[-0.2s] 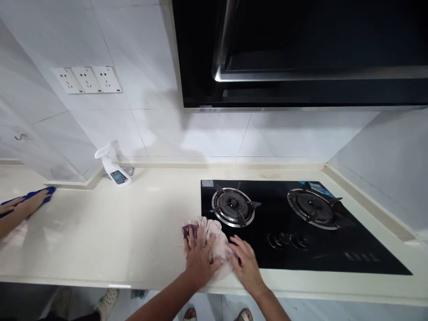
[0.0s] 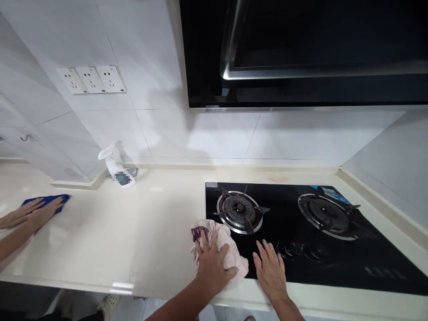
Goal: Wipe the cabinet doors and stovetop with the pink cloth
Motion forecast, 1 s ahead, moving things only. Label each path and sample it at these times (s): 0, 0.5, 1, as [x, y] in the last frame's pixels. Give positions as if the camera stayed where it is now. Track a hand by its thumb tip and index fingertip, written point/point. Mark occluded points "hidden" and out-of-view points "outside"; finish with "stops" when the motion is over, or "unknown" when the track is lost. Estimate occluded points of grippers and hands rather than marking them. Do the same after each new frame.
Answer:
pink cloth: [219, 248] [206, 199] [206, 206]
left hand: [235, 270]/[228, 247] [213, 202]/[213, 192] [215, 212]/[215, 203]

